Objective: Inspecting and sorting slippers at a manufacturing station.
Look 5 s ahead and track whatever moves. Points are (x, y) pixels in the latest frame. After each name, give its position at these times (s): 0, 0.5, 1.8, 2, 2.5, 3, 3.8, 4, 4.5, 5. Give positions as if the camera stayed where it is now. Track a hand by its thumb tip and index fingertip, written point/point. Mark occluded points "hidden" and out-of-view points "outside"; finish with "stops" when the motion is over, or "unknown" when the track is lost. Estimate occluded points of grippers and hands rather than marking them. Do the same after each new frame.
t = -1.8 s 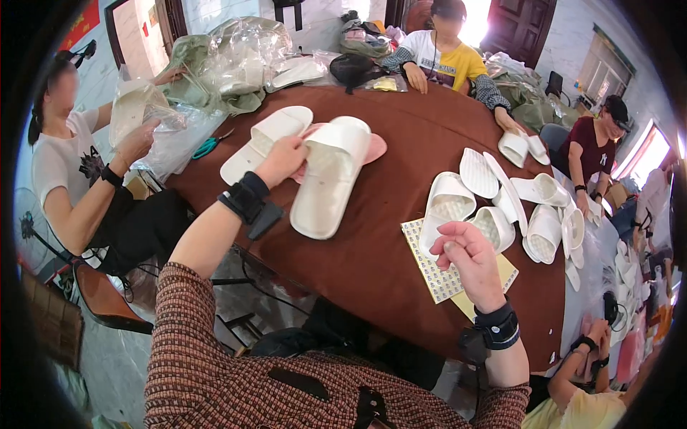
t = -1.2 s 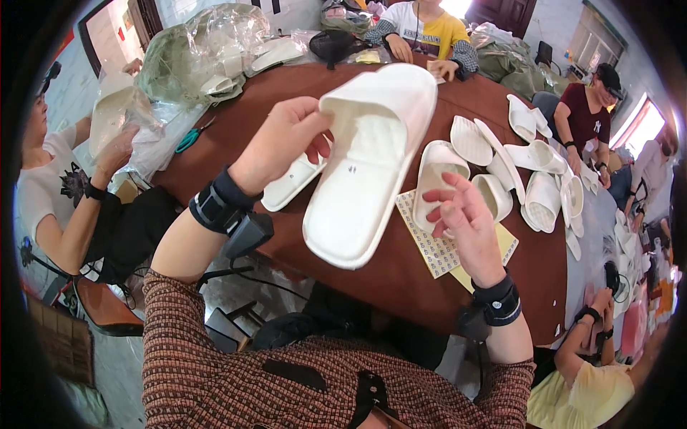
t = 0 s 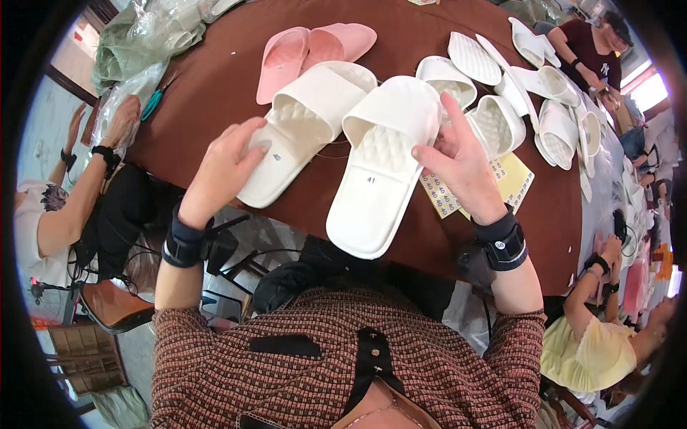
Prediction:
white slipper, size 40: (305, 129) (303, 149) (300, 150) (301, 149) stops
left hand: (259, 148)/(261, 119) (268, 191)/(269, 169) (285, 207)/(280, 181) (289, 208)/(281, 182) (293, 217)/(293, 191) (315, 227)/(324, 210) (335, 229)/(331, 211) (335, 230)/(334, 208) (339, 231)/(356, 205) (337, 231)/(354, 206)
right hand: (412, 155)/(432, 104) (419, 152)/(429, 107) (422, 152)/(421, 116) (422, 152)/(421, 119) (421, 152)/(420, 119) (420, 152)/(419, 119) (420, 155)/(419, 125) (401, 172)/(395, 146) (384, 182)/(371, 164) (384, 180)/(372, 165)

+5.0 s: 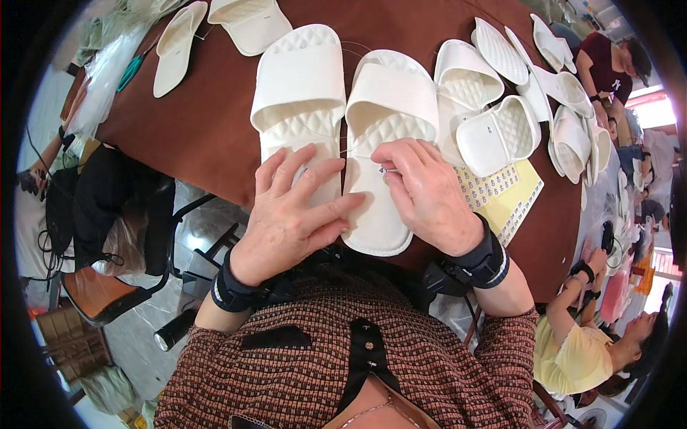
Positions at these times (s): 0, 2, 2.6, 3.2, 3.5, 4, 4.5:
right hand: (393, 174)/(383, 156) (394, 163)/(389, 149) (387, 168)/(378, 149) (391, 168)/(386, 149) (387, 169)/(378, 149) (393, 172)/(379, 150) (405, 179)/(396, 166)

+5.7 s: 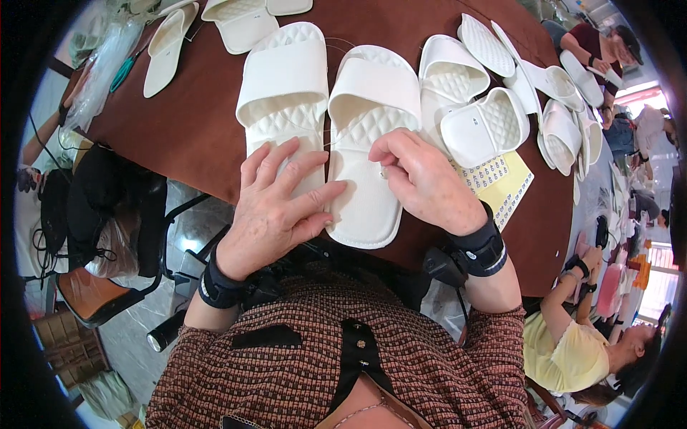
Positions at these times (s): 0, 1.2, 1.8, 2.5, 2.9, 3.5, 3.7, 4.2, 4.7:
left hand: (323, 217)/(339, 188) (323, 197)/(338, 170) (323, 194)/(336, 168) (327, 192)/(342, 167) (323, 192)/(340, 166) (334, 195)/(345, 169) (334, 195)/(343, 169) (338, 194)/(347, 167) (339, 191)/(348, 165)
right hand: (391, 166)/(381, 155) (387, 199)/(384, 181) (399, 198)/(396, 181) (351, 199)/(364, 177) (366, 208)/(380, 180) (360, 200)/(376, 187) (354, 200)/(367, 187) (355, 194)/(367, 183) (359, 196)/(374, 186)

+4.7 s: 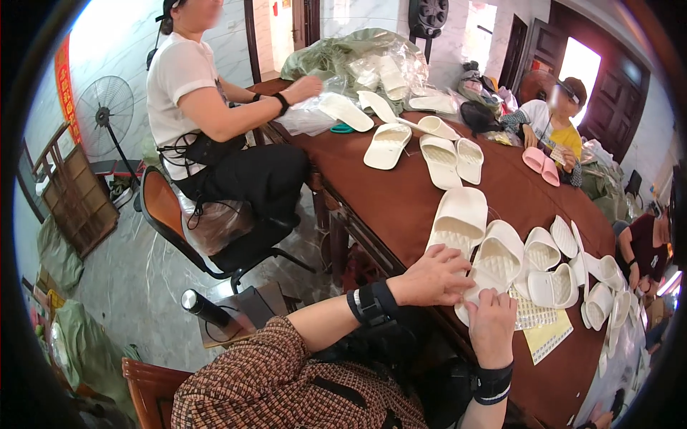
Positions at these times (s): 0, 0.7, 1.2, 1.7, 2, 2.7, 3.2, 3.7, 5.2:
white slipper, size 41: (495, 270) (495, 272) (493, 288) (498, 298) (496, 300) (498, 303) (511, 318) (501, 307) (592, 349)
white slipper, size 40: (456, 233) (453, 236) (448, 249) (444, 254) (444, 258) (435, 275) (447, 268) (442, 251) (575, 329)
small size 41 sticker: hidden hidden (496, 309) (498, 314) (495, 317) (494, 313) (503, 328) (489, 327) (585, 370)
left hand: (455, 300)/(471, 284) (458, 303)/(471, 287) (418, 276)/(430, 270) (430, 283)/(430, 275) (424, 292)/(431, 272) (401, 316)/(411, 305) (397, 320)/(398, 314) (405, 309)/(405, 306) (459, 350)/(484, 331)
right hand: (466, 308)/(480, 302) (462, 329)/(480, 300) (470, 353)/(480, 332) (465, 358)/(477, 338) (460, 362)/(483, 342) (479, 343)/(468, 338) (475, 357)/(469, 341) (459, 358)/(459, 329) (549, 391)/(560, 368)

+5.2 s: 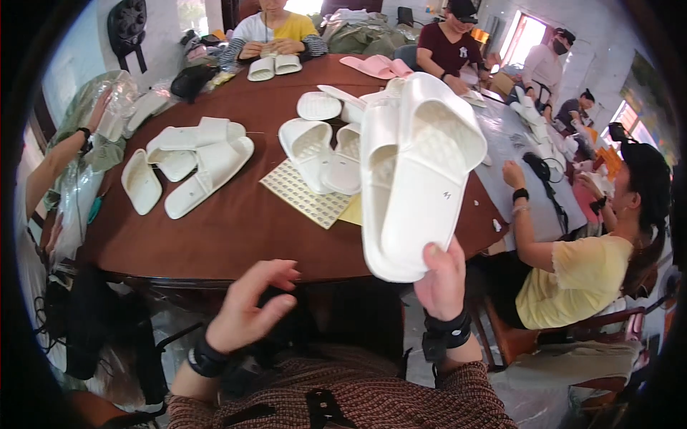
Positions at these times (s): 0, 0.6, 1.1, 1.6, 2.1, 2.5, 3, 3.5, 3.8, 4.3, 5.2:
white slipper, size 41: (427, 175) (446, 181) (455, 136) hidden hidden hidden hidden hidden hidden hidden hidden
white slipper, size 40: (379, 177) (412, 191) (435, 136) hidden hidden hidden hidden hidden hidden hidden hidden
white slipper, size 40: (211, 174) (211, 174) (211, 174) (209, 175) (217, 167) (161, 83) (162, 111) (286, 189) (310, 201) (292, 205) (296, 213)
white slipper, size 40: (195, 135) (195, 135) (195, 135) (195, 135) (195, 135) (185, 129) (215, 175) (239, 205) (245, 207) (245, 207) (239, 215)
small size 40 sticker: hidden hidden hidden hidden hidden hidden hidden (269, 231) (306, 242) (297, 234) (310, 232)
left hand: (289, 299)/(291, 264) (198, 218)/(200, 211) (195, 221)/(197, 217) (191, 212)/(179, 192) (204, 198)/(194, 168) (135, 123)/(143, 112) (118, 164)/(140, 147) (287, 248)/(258, 213) (290, 265)/(271, 230) (236, 241)/(231, 227) (285, 274)/(287, 251)
right hand: (427, 246)/(418, 213) (455, 212)/(441, 207) (457, 141)/(453, 137) (473, 150)/(466, 154) (411, 171)/(403, 170) (396, 192)/(389, 188) (365, 240)/(355, 227) (313, 242)/(311, 202) (312, 223)/(304, 208) (299, 214)/(293, 204) (319, 234)/(309, 218)

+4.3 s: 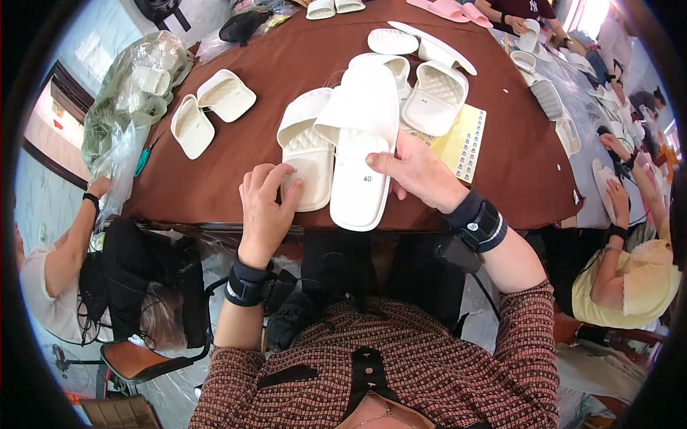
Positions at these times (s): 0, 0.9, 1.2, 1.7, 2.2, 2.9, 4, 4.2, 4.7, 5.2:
small size 40 sticker: (367, 178) (382, 176) (384, 176) (387, 176) (388, 175) (368, 179) (361, 183) (361, 183) (363, 181) hidden
left hand: (295, 184)/(290, 169) (350, 222)/(355, 197) (355, 223)/(357, 199) (356, 223)/(358, 199) (355, 225)/(358, 199) (355, 224)/(358, 185) (353, 221)/(348, 189) (352, 222)/(348, 188) (352, 221)/(347, 188) (345, 216)/(345, 189)
right hand: (371, 156)/(363, 144) (391, 180)/(382, 161) (393, 180)/(383, 160) (392, 173)/(379, 156) (393, 173)/(384, 155) (379, 171)/(365, 157) (386, 192)/(370, 176) (375, 210)/(355, 188) (394, 196)/(369, 183) (369, 213)/(362, 194)

